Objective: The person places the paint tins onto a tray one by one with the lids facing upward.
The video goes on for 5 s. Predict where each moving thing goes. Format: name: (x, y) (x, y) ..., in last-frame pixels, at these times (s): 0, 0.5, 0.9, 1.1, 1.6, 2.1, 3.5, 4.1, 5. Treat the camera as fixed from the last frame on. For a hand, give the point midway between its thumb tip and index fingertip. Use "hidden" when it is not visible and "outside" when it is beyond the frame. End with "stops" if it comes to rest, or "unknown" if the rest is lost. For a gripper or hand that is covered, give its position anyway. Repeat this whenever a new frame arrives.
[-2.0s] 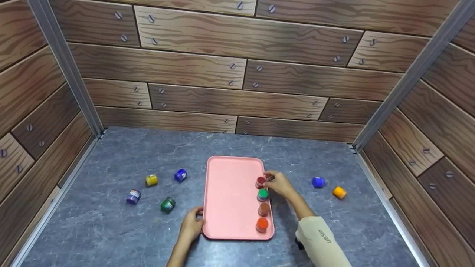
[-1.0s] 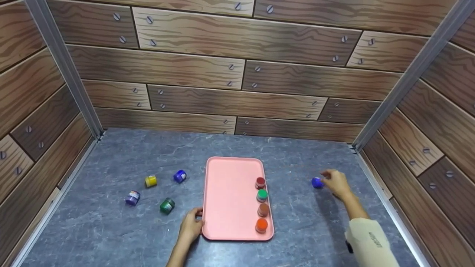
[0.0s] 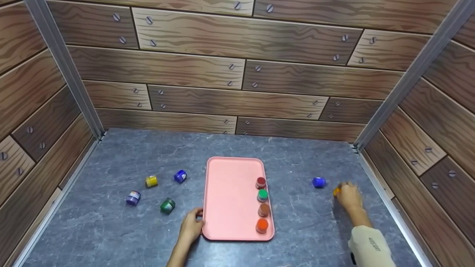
orange-yellow paint tin: (338, 192) (339, 196) (341, 199) (341, 199) (340, 199) (339, 190) (302, 175) (287, 172) (269, 168)
right hand: (343, 193) (346, 193) (348, 200) (349, 200) (348, 199) (345, 193) (308, 176) (292, 171) (276, 169)

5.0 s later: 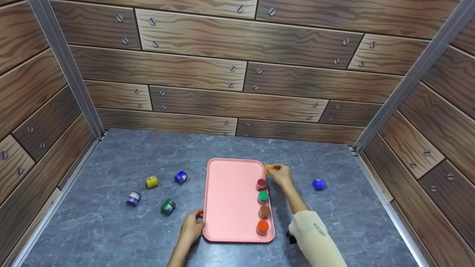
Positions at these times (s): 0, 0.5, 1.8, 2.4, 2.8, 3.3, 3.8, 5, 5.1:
orange-yellow paint tin: (269, 170) (265, 170) (259, 175) stops
right hand: (277, 171) (270, 170) (264, 177) (283, 169) (314, 172) (325, 182) (322, 186) (318, 184) (317, 184)

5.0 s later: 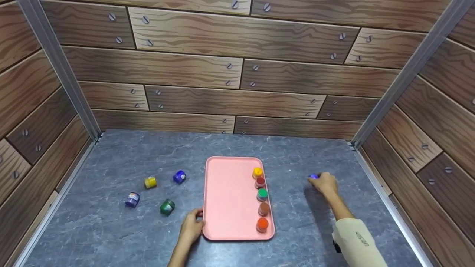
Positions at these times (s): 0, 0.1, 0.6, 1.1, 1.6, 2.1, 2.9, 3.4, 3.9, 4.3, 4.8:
blue paint tin: (314, 178) (312, 177) (302, 181) (285, 190) (272, 197) (258, 204) (248, 212) (246, 220) stops
right hand: (317, 180) (316, 180) (306, 182) (287, 190) (274, 197) (262, 204) (253, 213) (252, 220) (253, 223) (259, 210) (279, 210)

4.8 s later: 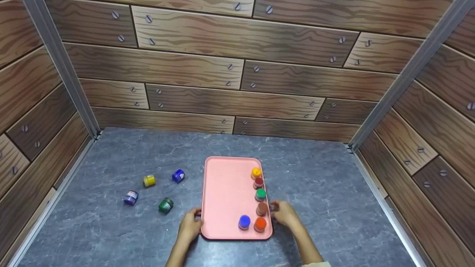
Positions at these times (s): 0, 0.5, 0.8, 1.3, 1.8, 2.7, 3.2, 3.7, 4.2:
dark green paint tin: (165, 205) (165, 205) (165, 205) (165, 205) (165, 205) (167, 204) (170, 204) (172, 203) (179, 204)
left hand: (211, 216) (211, 215) (210, 216) (192, 200) (171, 198) (176, 204) (180, 206) (182, 205) (189, 206)

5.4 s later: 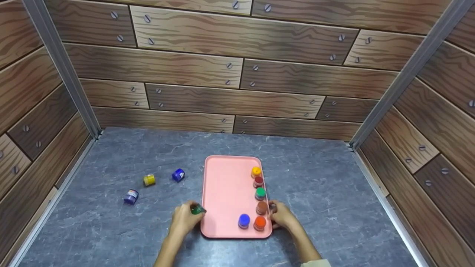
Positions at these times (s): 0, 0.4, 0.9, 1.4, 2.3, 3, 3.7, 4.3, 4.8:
dark green paint tin: (197, 210) (206, 212) (215, 215) (223, 218) (229, 221) stops
left hand: (209, 211) (217, 212) (226, 217) (233, 220) (237, 223) (228, 210) (173, 184) (147, 189) (141, 195)

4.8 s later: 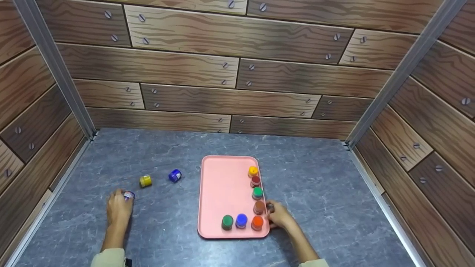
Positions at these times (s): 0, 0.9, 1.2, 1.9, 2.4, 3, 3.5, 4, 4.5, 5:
purple paint tin: (128, 196) (132, 197) (135, 197) (143, 195) (146, 193) (147, 193) (150, 193) (155, 193) (163, 192) (173, 198)
left hand: (137, 197) (142, 198) (143, 197) (153, 195) (156, 194) (153, 192) (159, 193) (164, 193) (173, 192) (184, 197)

